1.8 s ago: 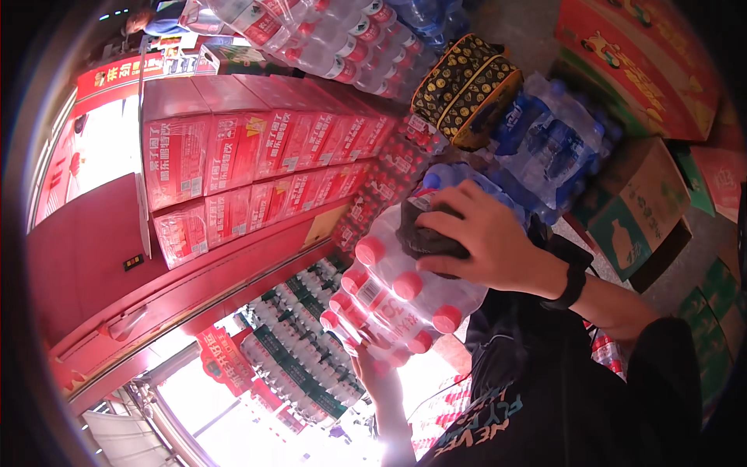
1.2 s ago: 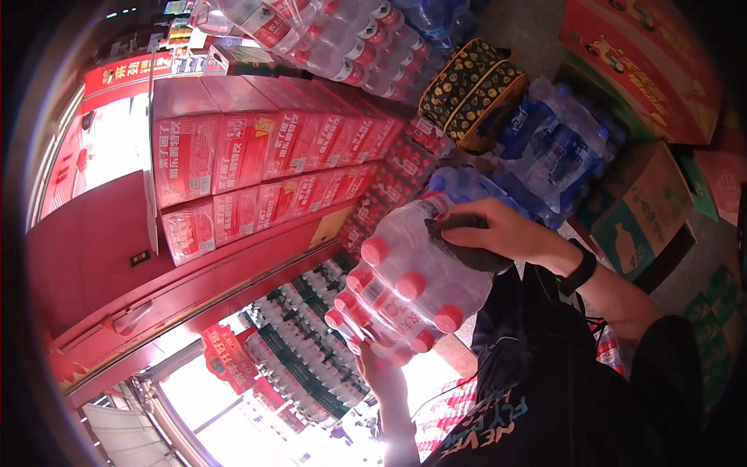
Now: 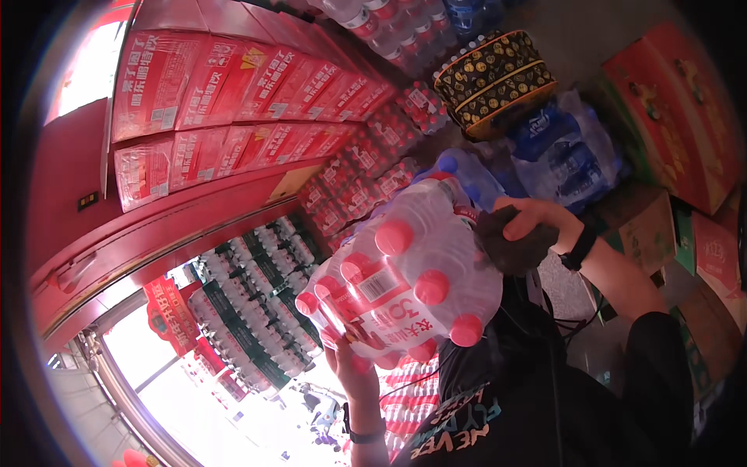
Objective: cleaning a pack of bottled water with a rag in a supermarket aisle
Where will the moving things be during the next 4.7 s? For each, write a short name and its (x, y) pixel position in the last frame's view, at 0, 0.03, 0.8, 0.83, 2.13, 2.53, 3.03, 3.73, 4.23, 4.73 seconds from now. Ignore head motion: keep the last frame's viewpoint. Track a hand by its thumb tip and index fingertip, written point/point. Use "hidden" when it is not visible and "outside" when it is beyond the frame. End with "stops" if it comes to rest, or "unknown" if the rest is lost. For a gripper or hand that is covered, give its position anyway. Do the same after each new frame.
red-capped bottled water pack: (403, 278) (402, 279) (399, 274) (399, 275) (401, 270) (398, 271) (395, 262) (390, 266) stops
dark gray rag: (514, 242) (514, 243) (521, 241) (524, 240) (504, 239) (497, 235) (480, 210) (498, 243) (507, 229) (478, 238)
left hand: (336, 340)/(333, 322) (336, 341)/(333, 323) (338, 341)/(331, 324) (341, 341)/(331, 323) (348, 337)/(330, 316) (353, 335)/(331, 314) (356, 333)/(326, 312) (349, 335)/(326, 317) (350, 338)/(329, 318) (359, 335)/(325, 315)
right hand: (506, 235)/(485, 247) (508, 235)/(486, 248) (513, 220)/(482, 227) (520, 216)/(487, 225) (485, 247)/(496, 223) (489, 233)/(494, 209) (476, 218)/(482, 198) (479, 228)/(468, 223) (498, 234)/(480, 213) (477, 250)/(478, 227)

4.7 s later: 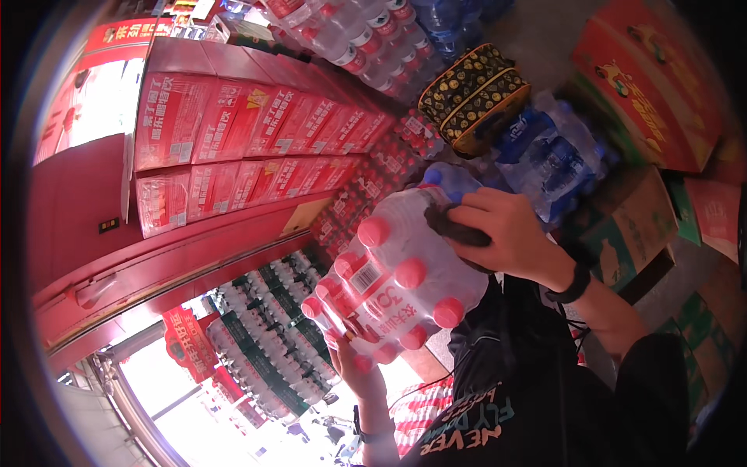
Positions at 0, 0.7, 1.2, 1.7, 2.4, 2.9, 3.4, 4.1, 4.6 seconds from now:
red-capped bottled water pack: (394, 278) (392, 274) (387, 276) (387, 272) (393, 279) (402, 290) (398, 290) (395, 289) (368, 307)
dark gray rag: (458, 231) (443, 231) (449, 230) (462, 217) (434, 181) (433, 179) (488, 242) (501, 245) (380, 266)
left hand: (365, 343)/(332, 325) (348, 338)/(335, 319) (361, 337)/(330, 321) (340, 337)/(332, 315) (363, 342)/(329, 325) (367, 351)/(330, 339) (350, 356)/(337, 339) (373, 369)/(369, 328) (373, 369)/(372, 329)
right hand: (459, 243)/(456, 220) (448, 240)/(449, 222) (445, 241)/(449, 219) (460, 220)/(466, 207) (430, 166)/(418, 159) (422, 177)/(420, 165) (483, 245)/(482, 229) (485, 235)/(484, 203) (368, 270)/(381, 241)

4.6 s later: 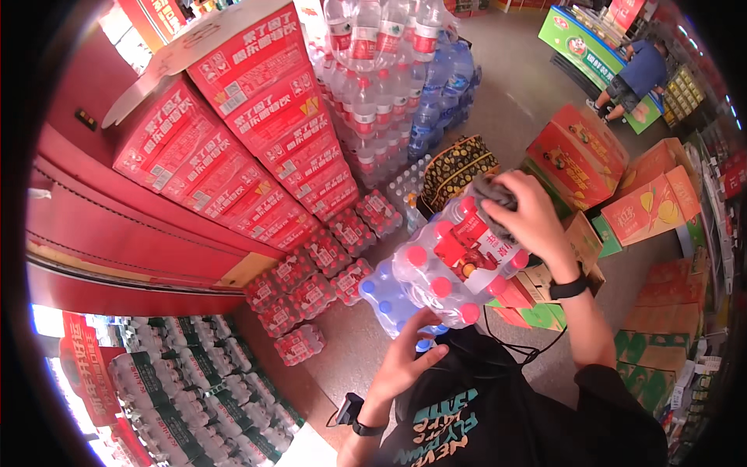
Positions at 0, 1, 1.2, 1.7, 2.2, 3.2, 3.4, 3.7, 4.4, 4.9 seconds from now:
red-capped bottled water pack: (462, 257) (467, 250) (459, 257) (462, 256) (440, 259) (439, 246) (440, 244) (444, 241) (449, 233) (445, 230)
dark gray rag: (494, 203) (509, 185) (493, 186) (494, 193) (537, 233) (531, 236) (511, 251) (505, 276) (479, 306) (488, 302)
left hand: (444, 350)/(431, 312) (422, 329)/(409, 315) (418, 323)/(403, 309) (408, 321)/(399, 304) (351, 253)/(370, 244) (416, 149)/(399, 175) (420, 146)/(402, 173) (420, 144)/(408, 165) (424, 154)/(418, 146) (428, 146)/(411, 157)
right hand: (488, 204)/(495, 187) (507, 178)/(480, 172) (484, 175)/(466, 182) (489, 185)/(475, 190) (534, 229)/(526, 221) (531, 241)/(529, 216) (508, 276)/(511, 238) (500, 286)/(508, 273) (472, 326)/(471, 327) (472, 321)/(477, 318)

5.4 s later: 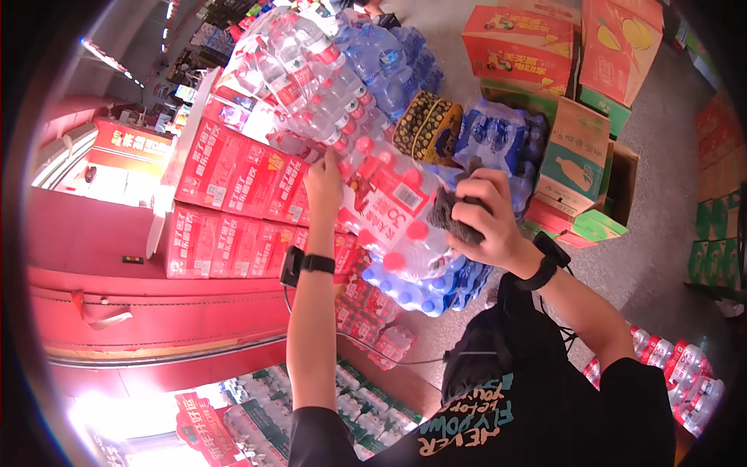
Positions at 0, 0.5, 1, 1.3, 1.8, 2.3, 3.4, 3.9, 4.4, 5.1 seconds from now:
red-capped bottled water pack: (391, 205) (390, 227) (391, 216) (389, 209) (394, 207) (397, 199) (397, 210) (394, 211) (394, 206) (399, 223)
dark gray rag: (458, 212) (380, 166) (372, 195) (386, 201) (377, 179) (380, 249) (412, 225) (385, 192) (421, 233) (465, 191)
left hand: (330, 151)/(334, 163) (325, 160)/(336, 176) (325, 162)/(339, 175) (332, 157)/(341, 169) (346, 151)/(352, 166) (346, 155)/(351, 166) (337, 168)/(341, 174) (339, 161)/(343, 171) (336, 161)/(341, 173) (314, 176)/(329, 186)
right hand: (448, 228)/(453, 213) (374, 181)/(380, 153) (401, 224)/(390, 205) (409, 235)/(381, 202) (383, 190)/(370, 168) (386, 266)/(381, 251) (417, 252)/(411, 240) (388, 193)/(384, 185) (427, 227)/(429, 217) (453, 199)/(459, 191)

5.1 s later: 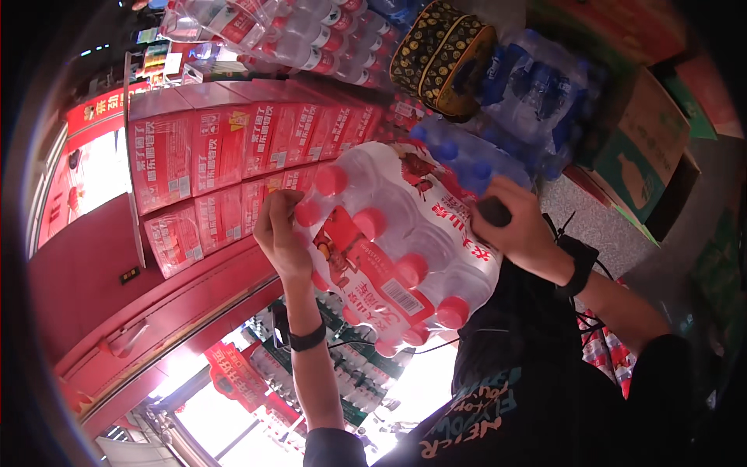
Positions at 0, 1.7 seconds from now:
dark gray rag: (493, 211) (454, 290)
right hand: (473, 221)/(483, 208) (443, 297)/(435, 281)

